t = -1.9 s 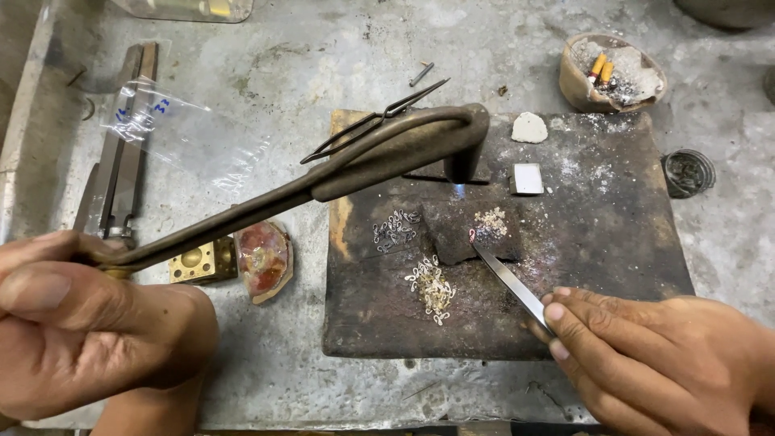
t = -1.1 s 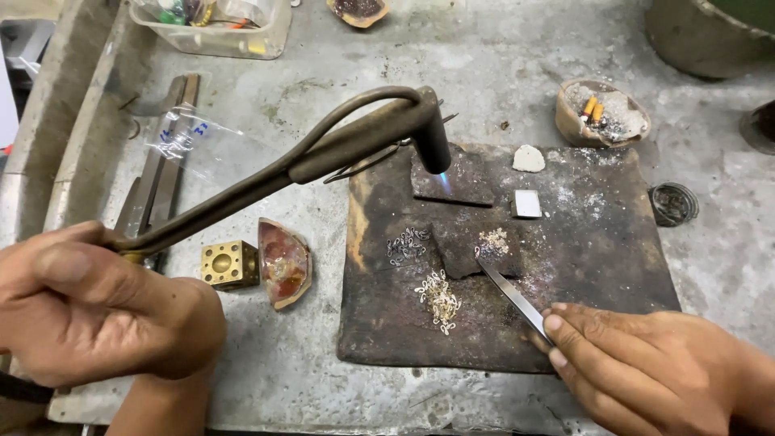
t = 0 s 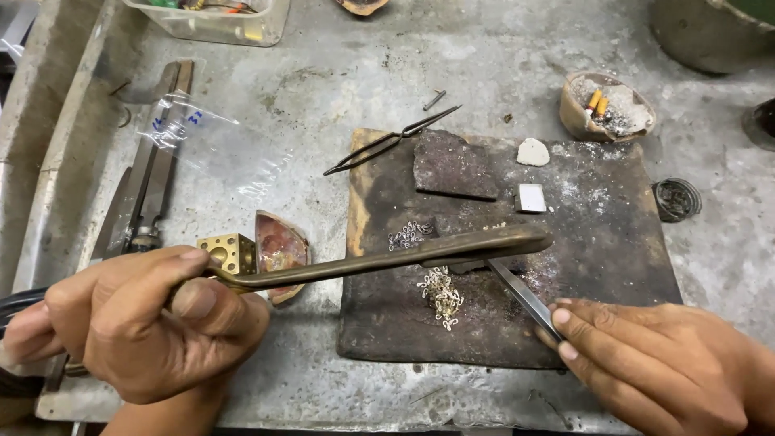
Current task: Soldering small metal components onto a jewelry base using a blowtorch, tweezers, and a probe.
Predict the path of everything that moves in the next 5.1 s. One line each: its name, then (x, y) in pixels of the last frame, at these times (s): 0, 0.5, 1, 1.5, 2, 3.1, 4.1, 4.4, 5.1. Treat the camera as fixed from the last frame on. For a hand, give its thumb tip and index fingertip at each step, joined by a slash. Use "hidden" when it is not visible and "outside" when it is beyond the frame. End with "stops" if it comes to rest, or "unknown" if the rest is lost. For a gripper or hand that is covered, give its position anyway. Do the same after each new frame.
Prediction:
brass blowtorch: (381, 260) (382, 255) (383, 255) (384, 255) (385, 256) (297, 157) (303, 147) (286, 153) (284, 157)
long steel tweezers: (551, 323) (549, 320) (548, 321) (548, 321) (549, 321) (550, 321) (555, 323) (543, 354) (554, 333)
small metal chain link: (482, 248) (482, 248) (482, 248) (482, 248) (482, 248) (482, 248) (482, 245) (439, 259) hidden
left hand: (190, 282)/(185, 266) (192, 277)/(187, 255) (195, 274)/(190, 253) (197, 275)/(193, 257) (201, 277)/(195, 256) (40, 239)/(86, 222) (42, 235)/(104, 241) (16, 244)/(80, 229) (7, 259)/(87, 235)
right hand: (573, 367)/(576, 353) (568, 364)/(575, 352) (568, 365)/(574, 351) (565, 362)/(575, 353) (570, 362)/(573, 351) (585, 371)/(570, 349) (600, 380)/(569, 350) (581, 386)/(543, 354) (536, 339)/(539, 311)

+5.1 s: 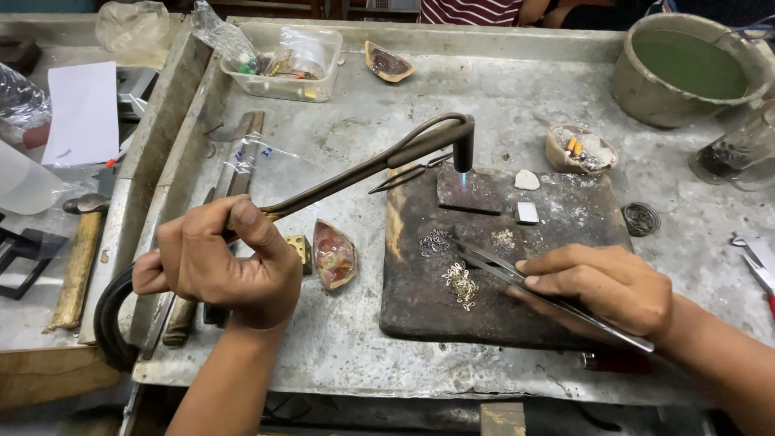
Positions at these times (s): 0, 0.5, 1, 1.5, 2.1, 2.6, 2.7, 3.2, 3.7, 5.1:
brass blowtorch: (375, 163) (392, 150) (399, 205) (402, 208) (421, 244) (419, 228) (418, 224) (420, 223) (422, 224) (427, 231)
long steel tweezers: (547, 293) (587, 261) (578, 268) (594, 261) (592, 262) (621, 271) (628, 278) (628, 279) (626, 278) (626, 241)
left hand: (234, 209)/(248, 209) (242, 178)/(255, 188) (255, 209)/(264, 223) (266, 209)/(269, 215) (291, 232)/(285, 237) (291, 222)/(282, 217) (288, 216)/(286, 214) (299, 214)/(293, 214) (301, 213)/(295, 215) (306, 222)/(295, 221)
right hand: (535, 298)/(536, 278) (569, 273)/(570, 261) (559, 277)/(560, 268) (583, 265)/(599, 261) (577, 268)/(592, 261) (623, 274)/(624, 265) (626, 282)/(626, 272) (617, 282)/(619, 276) (613, 281)/(616, 276) (600, 241)/(603, 237)

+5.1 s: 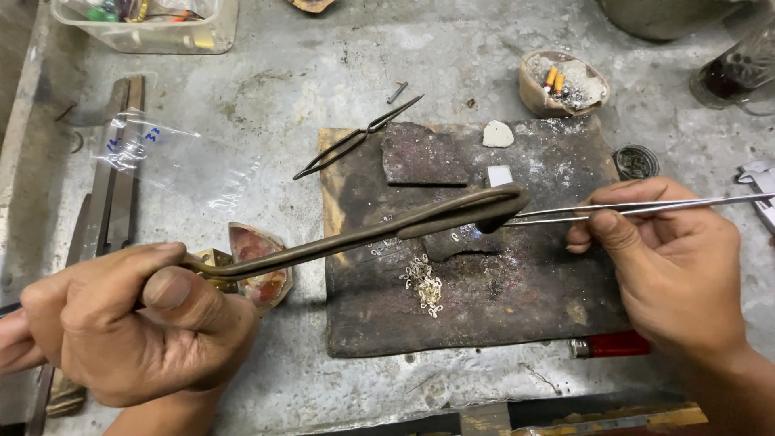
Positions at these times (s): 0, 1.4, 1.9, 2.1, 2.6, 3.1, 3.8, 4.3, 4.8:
brass blowtorch: (363, 236) (373, 242) (370, 239) (371, 239) (361, 239) (393, 259) (392, 251) (390, 249) (377, 242)
long steel tweezers: (624, 208) (610, 218) (605, 217) (611, 217) (624, 226) (621, 228) (621, 226) (621, 227) (611, 210)
left hand: (156, 271)/(163, 254) (178, 272)/(182, 255) (180, 269)/(185, 255) (178, 269)/(183, 256) (138, 279)/(150, 256) (204, 288)/(198, 266) (202, 278)/(204, 262) (199, 275)/(206, 258) (174, 274)/(179, 255)
right hand: (591, 212)/(594, 204) (576, 223)/(577, 215) (574, 223)/(580, 212) (586, 218)/(590, 210) (607, 227)/(609, 223) (602, 228)/(609, 225) (604, 227)/(613, 225) (603, 227)/(612, 225) (604, 209)/(597, 214)

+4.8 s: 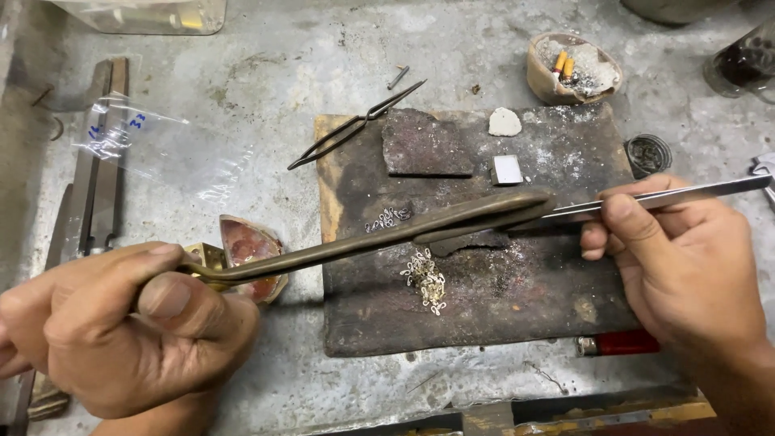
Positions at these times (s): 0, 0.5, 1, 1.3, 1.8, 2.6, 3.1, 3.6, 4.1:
brass blowtorch: (375, 239) (376, 241) (377, 248) (378, 249) (373, 250) (376, 251) (347, 230) (341, 223) (342, 238)
long steel tweezers: (622, 205) (608, 205) (604, 208) (606, 209) (606, 206) (606, 209) (607, 208) (625, 205) (561, 287)
left hand: (152, 275)/(160, 253) (163, 267)/(166, 256) (153, 286)/(156, 254) (153, 285)/(157, 255) (136, 306)/(133, 267) (159, 287)/(159, 260) (83, 281)/(104, 249) (115, 251)/(141, 261) (163, 255)/(179, 258)
right hand: (615, 203)/(607, 208) (593, 200)/(593, 214) (590, 202)/(596, 213) (594, 201)/(599, 214) (587, 204)/(593, 214) (586, 205)/(593, 214) (587, 205)/(590, 212) (619, 203)/(633, 202) (597, 322)/(569, 281)

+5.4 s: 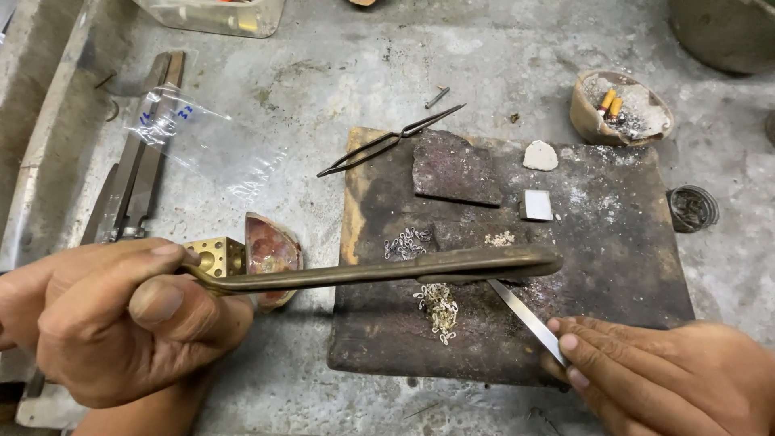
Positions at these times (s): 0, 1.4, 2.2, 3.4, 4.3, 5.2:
left hand: (142, 282)/(154, 251) (149, 278)/(152, 246) (145, 283)/(148, 248) (155, 280)/(160, 247) (173, 268)/(170, 248) (173, 266)/(170, 246)
right hand: (581, 382)/(567, 338) (583, 386)/(573, 346) (580, 385)/(576, 351) (581, 387)/(577, 357) (588, 395)/(576, 370) (587, 400)/(573, 371)

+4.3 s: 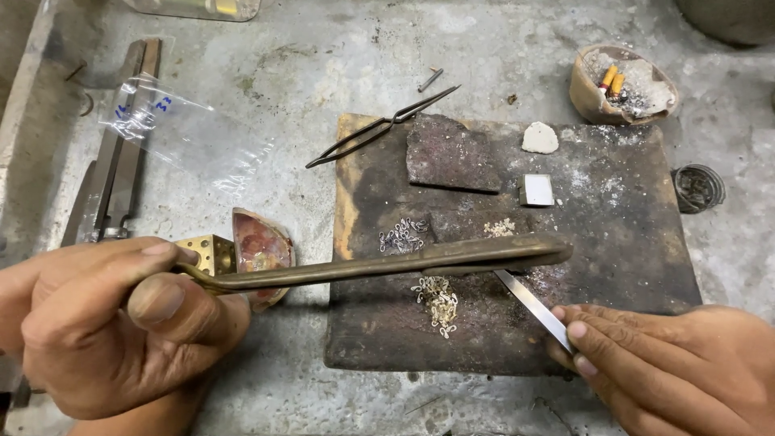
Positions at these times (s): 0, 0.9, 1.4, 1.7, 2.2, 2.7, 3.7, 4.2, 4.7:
brass blowtorch: (380, 265) (377, 267) (334, 194) (335, 191) (374, 260) (379, 261) (382, 261) (375, 256) (362, 223)
left hand: (150, 272)/(149, 249) (151, 270)/(148, 247) (21, 249)/(101, 235) (30, 241)/(106, 231) (129, 275)/(142, 252) (144, 275)/(147, 253) (146, 273)/(150, 250) (137, 270)/(146, 245) (96, 242)/(152, 267)
right hand: (596, 385)/(583, 361) (595, 391)/(580, 362) (590, 387)/(578, 358) (593, 378)/(576, 338) (597, 386)/(587, 358) (610, 377)/(578, 341) (600, 377)/(581, 342) (599, 377)/(585, 351) (592, 373)/(588, 350)

